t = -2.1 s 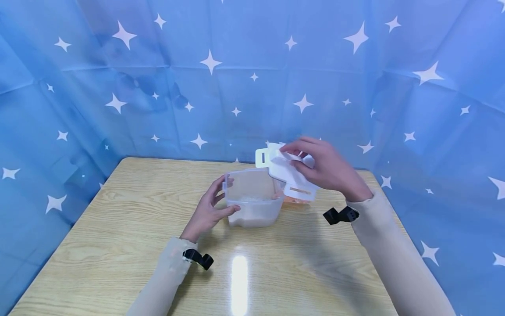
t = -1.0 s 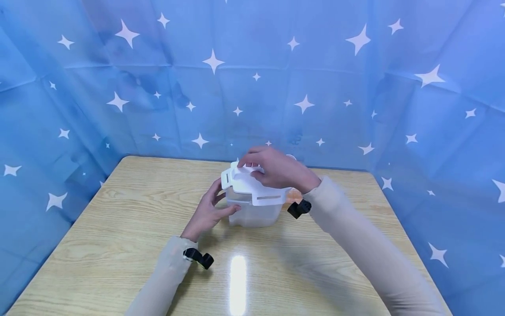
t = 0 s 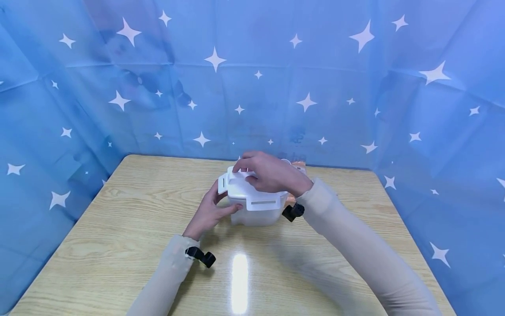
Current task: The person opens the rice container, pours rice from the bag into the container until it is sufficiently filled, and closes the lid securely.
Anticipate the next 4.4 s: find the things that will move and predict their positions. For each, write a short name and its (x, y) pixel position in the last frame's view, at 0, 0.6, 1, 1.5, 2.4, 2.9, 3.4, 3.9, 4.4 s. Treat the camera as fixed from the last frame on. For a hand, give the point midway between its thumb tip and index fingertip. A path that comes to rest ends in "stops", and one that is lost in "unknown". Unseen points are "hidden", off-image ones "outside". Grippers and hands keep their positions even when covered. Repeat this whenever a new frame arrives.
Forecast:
right hand: (246, 176) (247, 177) (247, 177) (246, 178) (263, 203) stops

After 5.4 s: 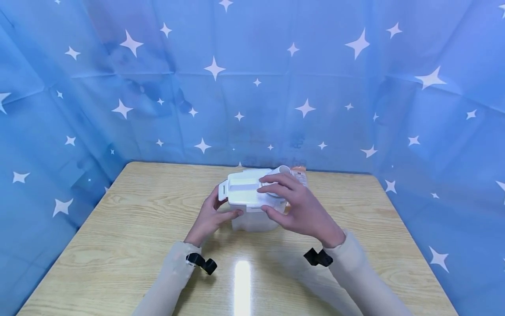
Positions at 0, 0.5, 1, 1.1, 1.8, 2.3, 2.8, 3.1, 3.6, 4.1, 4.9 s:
left hand: (243, 196) (242, 195) (234, 188) (233, 187) (232, 186) (233, 187) (234, 188) (234, 188) (234, 188) (234, 190) (241, 197)
right hand: (268, 201) (291, 179) (301, 172) (301, 172) (298, 181) (296, 184) (297, 186) (294, 185) (294, 185) (297, 181) (286, 178)

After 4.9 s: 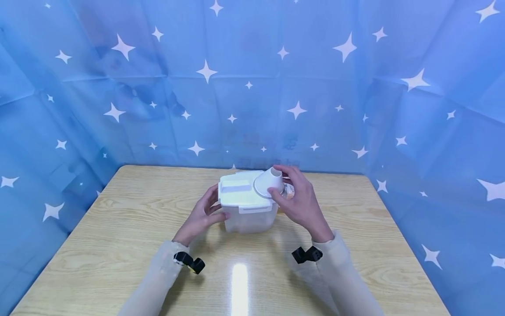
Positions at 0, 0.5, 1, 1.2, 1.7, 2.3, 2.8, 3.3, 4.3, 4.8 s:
translucent plastic rice container: (250, 219) (252, 221) (256, 225) (258, 226) (259, 227) (256, 227) (257, 228) (257, 232) (256, 238) (254, 238)
white container lid with spout: (252, 189) (252, 190) (253, 193) (253, 194) (254, 194) (254, 195) (255, 194) (257, 197) stops
left hand: (233, 199) (234, 201) (238, 209) (240, 212) (242, 214) (240, 209) (242, 211) (246, 218) (251, 219) (246, 207)

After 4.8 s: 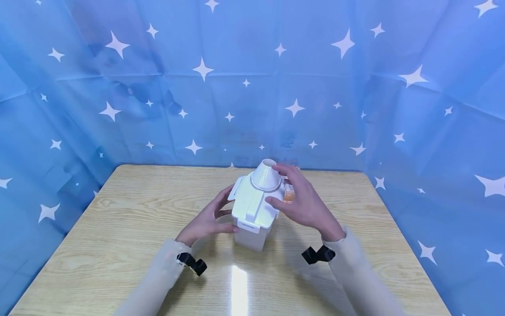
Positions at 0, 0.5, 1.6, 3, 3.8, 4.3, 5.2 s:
translucent plastic rice container: (252, 237) (252, 237) (265, 237) (264, 236) (264, 232) stops
left hand: (244, 206) (248, 211) (258, 215) (254, 204) (251, 206) (250, 205) (244, 193)
right hand: (276, 183) (271, 200) (279, 197) (275, 208) (279, 204) (279, 201) (284, 207)

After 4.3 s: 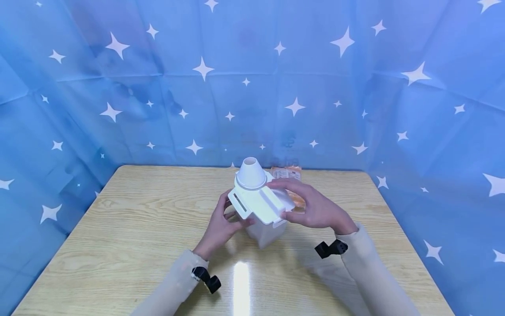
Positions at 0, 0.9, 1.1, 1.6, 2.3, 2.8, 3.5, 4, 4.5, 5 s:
left hand: (250, 204) (245, 193) (246, 194) (245, 194) (243, 203) (242, 207) (245, 200) (245, 204) (248, 209) (247, 209)
right hand: (280, 200) (285, 206) (285, 206) (286, 206) (294, 197) (294, 194) (296, 194) (296, 190) (296, 186) (292, 191)

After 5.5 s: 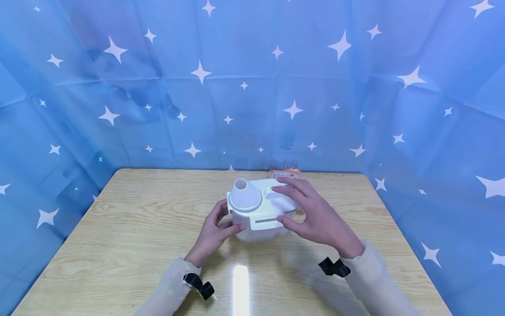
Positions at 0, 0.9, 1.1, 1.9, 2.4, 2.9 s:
right hand: (282, 205) (271, 221) stops

